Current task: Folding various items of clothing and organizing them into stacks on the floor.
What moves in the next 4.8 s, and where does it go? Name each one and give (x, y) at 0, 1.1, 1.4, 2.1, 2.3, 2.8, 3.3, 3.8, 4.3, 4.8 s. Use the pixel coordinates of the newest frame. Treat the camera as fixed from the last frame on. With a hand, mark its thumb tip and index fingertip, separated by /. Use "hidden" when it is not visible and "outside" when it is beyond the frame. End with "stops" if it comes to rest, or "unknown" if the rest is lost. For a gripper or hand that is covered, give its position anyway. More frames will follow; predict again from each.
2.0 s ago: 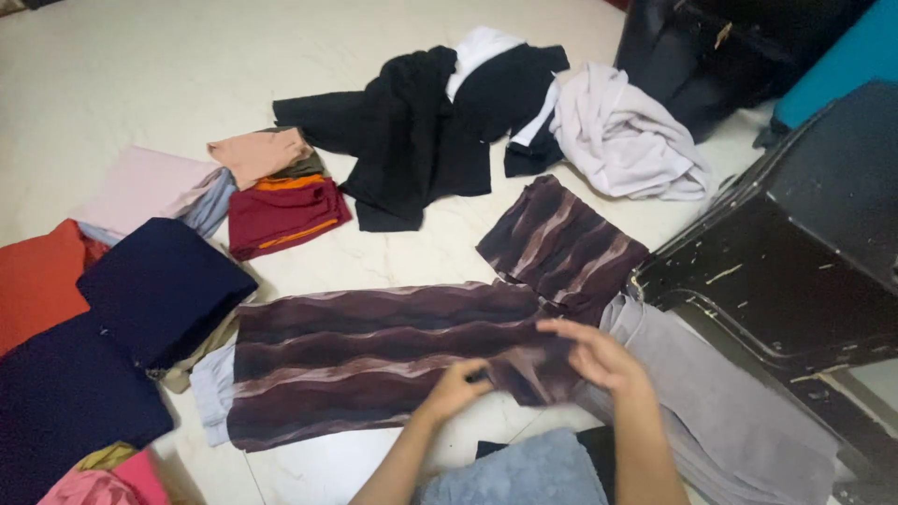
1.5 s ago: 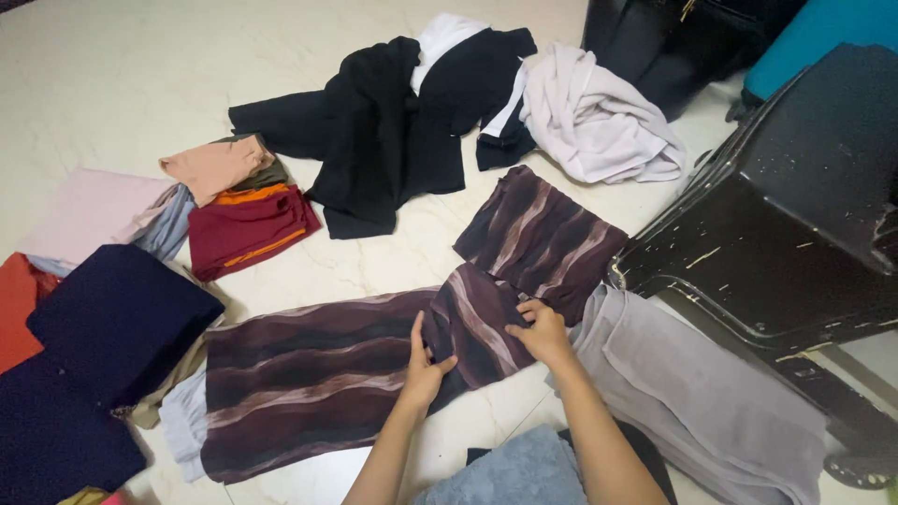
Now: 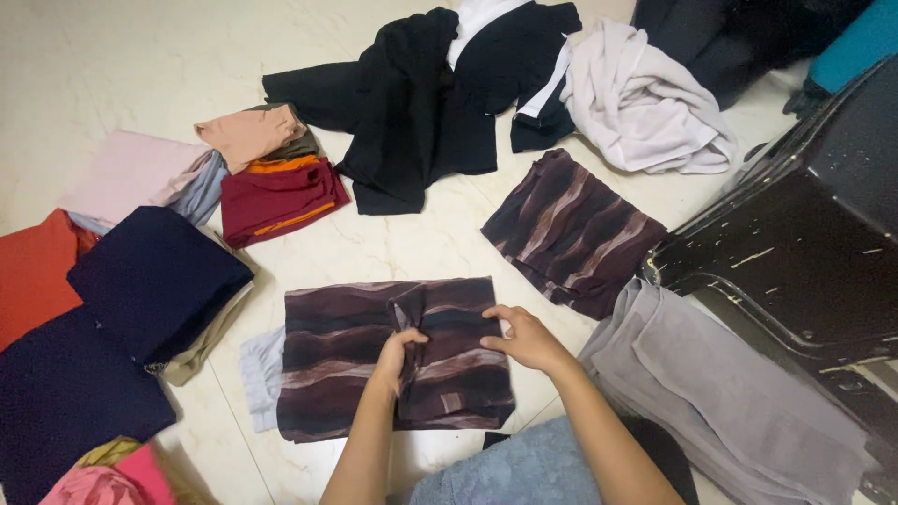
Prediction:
maroon striped top: (396, 358) (442, 320) (420, 326) (408, 331) (408, 333) (373, 340) (286, 373) (303, 368) (404, 338) (408, 349)
maroon striped pants: (572, 231) (572, 231) (572, 231) (572, 231) (572, 231) (528, 239) (413, 330) (412, 332) (500, 262) (483, 269)
folded pale blue garment: (262, 379) (243, 389) (255, 383) stops
left hand: (421, 343)/(418, 339) (313, 359)/(263, 334) (350, 320)/(381, 309) (399, 356)/(337, 332) (405, 360)/(349, 325) (345, 356)/(346, 321) (289, 385)/(246, 342) (313, 381)/(270, 319) (399, 377)/(360, 311) (413, 402)/(359, 335)
right hand: (481, 346)/(485, 310) (502, 300)/(481, 242) (453, 322)/(415, 267) (413, 352)/(417, 312) (480, 289)/(506, 255) (487, 304)/(502, 267) (422, 334)/(421, 310) (492, 278)/(455, 260) (575, 212)/(538, 192) (526, 214)/(493, 192)

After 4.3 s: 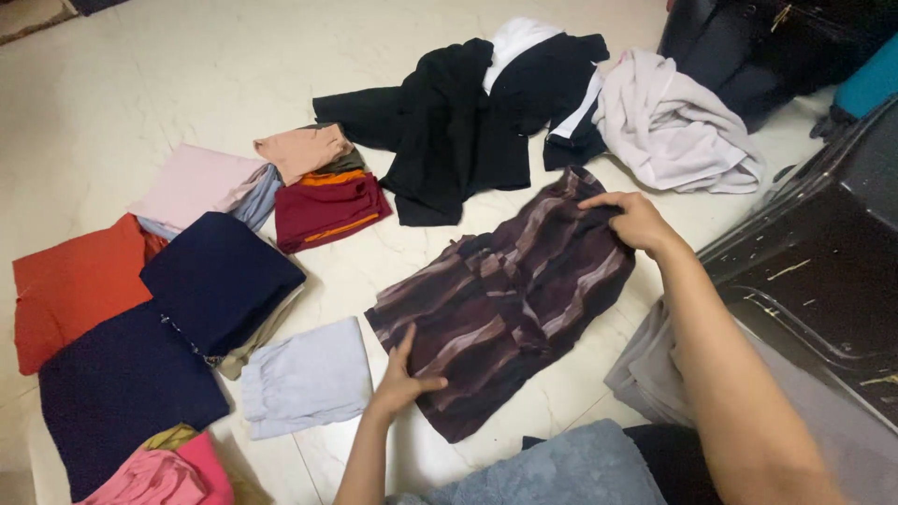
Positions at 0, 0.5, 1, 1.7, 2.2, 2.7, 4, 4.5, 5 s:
maroon striped pants: (547, 274) (537, 277) (462, 335) (462, 342) (464, 342) (459, 343) (320, 372) (49, 379) (119, 406)
left hand: (444, 381)/(408, 316) (456, 407)/(404, 340) (392, 359)/(411, 370) (418, 364)/(412, 370) (470, 359)/(441, 320) (427, 354)/(379, 345) (246, 403)/(283, 390) outside (10, 464)/outside
right hand: (619, 230)/(582, 210) (574, 229)/(543, 208) (421, 423)/(410, 407) (446, 376)/(447, 334) (455, 323)/(448, 296) (473, 312)/(491, 279) (407, 322)/(382, 330) (169, 318)/(145, 313) (184, 380)/(161, 355)

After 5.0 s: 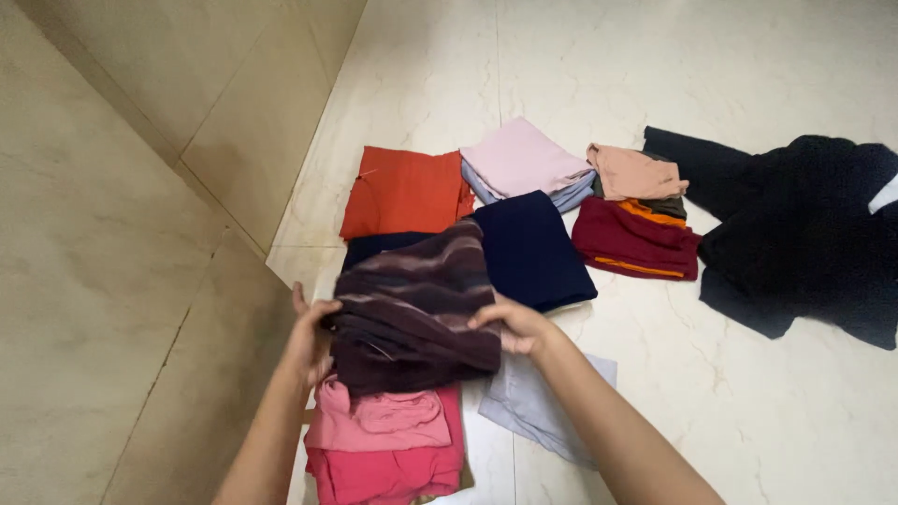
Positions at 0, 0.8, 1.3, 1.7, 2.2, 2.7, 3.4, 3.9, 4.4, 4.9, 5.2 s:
maroon striped pants: (415, 309) (408, 300) (404, 295) (404, 309) stops
folded orange garment: (404, 192) (404, 192) (404, 192) (404, 198) (379, 145) (389, 241) (389, 252) (372, 233) stops
long black garment: (800, 231) (800, 231) (800, 231) (800, 231) (800, 231) (800, 231) (800, 231) (800, 231) (800, 231) (810, 295) (760, 354)
left hand: (338, 304)/(320, 280) (352, 317)/(335, 285) (456, 309)/(433, 252) (464, 323)/(437, 268) (461, 299)/(434, 247) (446, 277)/(416, 237) (425, 287)/(406, 259) (527, 326)/(523, 327) (760, 379)/(757, 350) (769, 488)/(746, 471) (655, 494)/(660, 471)
right hand: (475, 323)/(456, 285) (453, 328)/(457, 295) (462, 224)/(465, 223) (436, 199)/(448, 201) (383, 104)/(378, 104) (433, 233)/(436, 215) (443, 268)/(464, 250) (679, 398)/(679, 387) (727, 416)/(724, 406) (817, 449)/(755, 413) (748, 422)/(739, 405)

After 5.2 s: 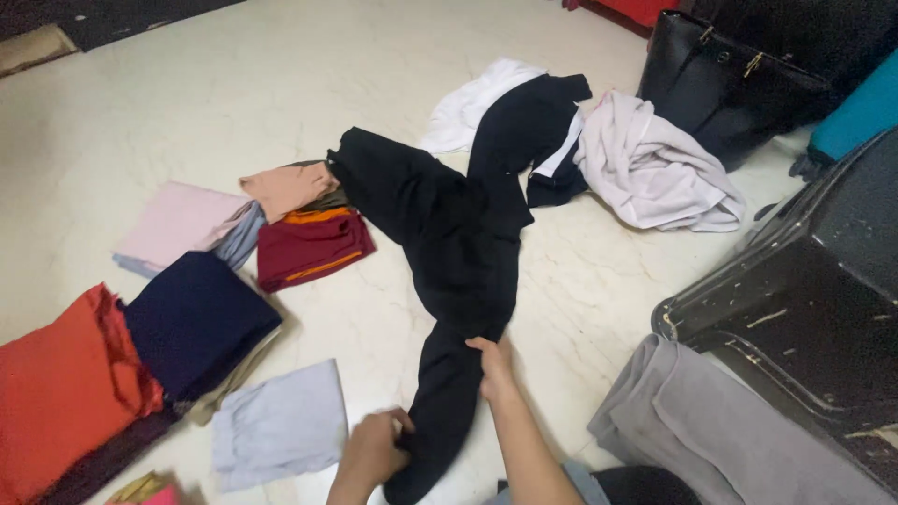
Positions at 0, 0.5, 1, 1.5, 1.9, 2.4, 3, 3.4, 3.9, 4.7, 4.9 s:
long black garment: (456, 281) (414, 337) (408, 336) (414, 359) (416, 353) (430, 351) (439, 346) (430, 362) (402, 371) (363, 193) (344, 168)
left hand: (417, 451)/(414, 429) (396, 447)/(411, 426) (433, 441)/(422, 402) (297, 408)/(294, 379) (347, 404)/(326, 378) (362, 437)/(370, 376) (394, 463)/(400, 433) (375, 461)/(351, 439) (272, 388)/(207, 403) (245, 287)/(261, 286) (282, 335)/(246, 306)
right hand: (470, 337)/(471, 324) (454, 384)/(449, 385) (475, 349)/(457, 340) (460, 346)/(457, 336) (467, 327)/(465, 321) (512, 357)/(509, 314) (532, 366)/(533, 350) (560, 340)/(549, 329) (515, 335)/(537, 323) outside unknown

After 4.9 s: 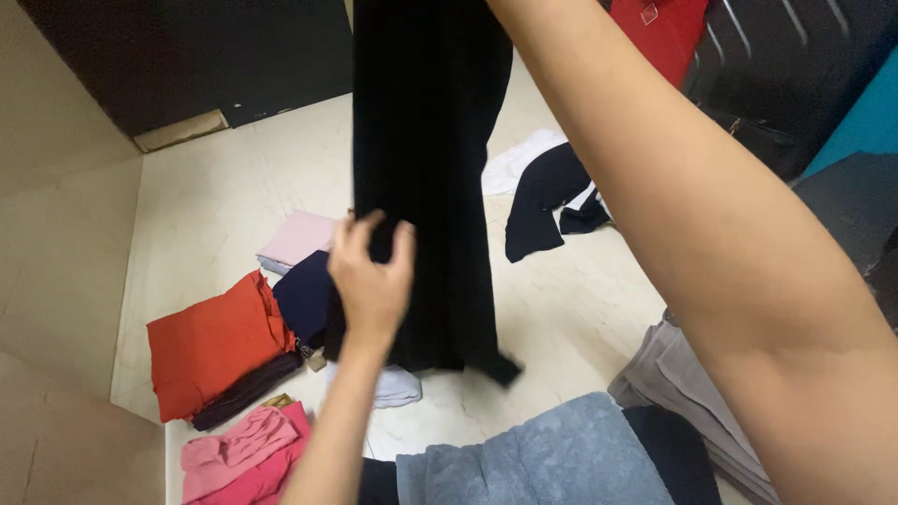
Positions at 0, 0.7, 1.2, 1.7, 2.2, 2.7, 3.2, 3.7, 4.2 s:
long black garment: (421, 182) (442, 200) (485, 320) (513, 323) (513, 328) (506, 329) (513, 333) (513, 332) (523, 321)
left hand: (405, 225)/(386, 216) (277, 278)/(278, 276) (467, 403)/(465, 373) (369, 400)/(338, 380) (387, 454)/(378, 446) (380, 393)/(373, 383) (377, 393)/(368, 386) (357, 375)/(354, 375) (433, 401)/(418, 402)

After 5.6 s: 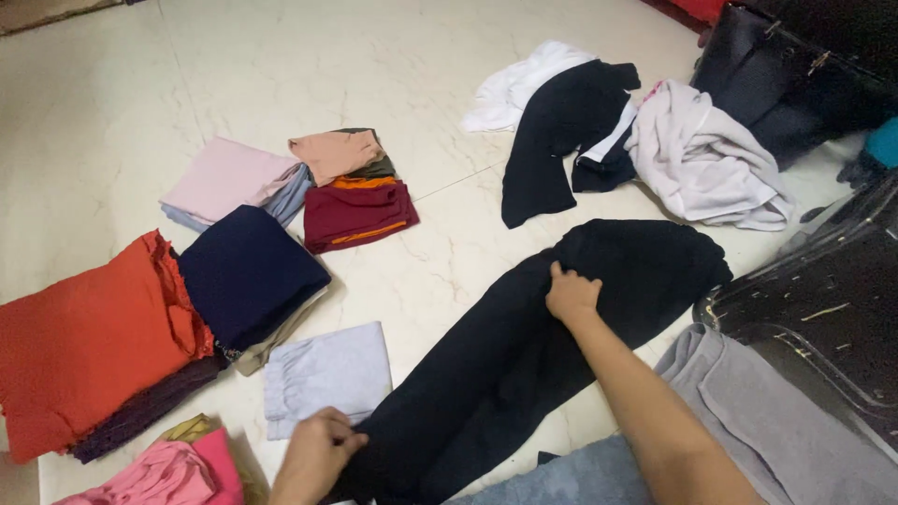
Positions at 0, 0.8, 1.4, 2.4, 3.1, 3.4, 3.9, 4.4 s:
long black garment: (540, 344) (490, 283) (524, 118) (404, 302) (455, 345) (453, 337) (462, 331) (467, 322)
left hand: (361, 439)/(349, 440) (87, 268)/(74, 262) outside (206, 400)/(167, 408) (230, 434)/(204, 414) (216, 422)/(204, 397) (286, 370)/(257, 356) (401, 370)/(384, 341)
right hand: (557, 290)/(559, 267) (806, 135)/(820, 134) (874, 67)/(880, 38) (579, 305)/(578, 299) (640, 323)/(692, 298) (611, 368)/(645, 332) (633, 333)/(657, 327) (676, 294)/(695, 300)

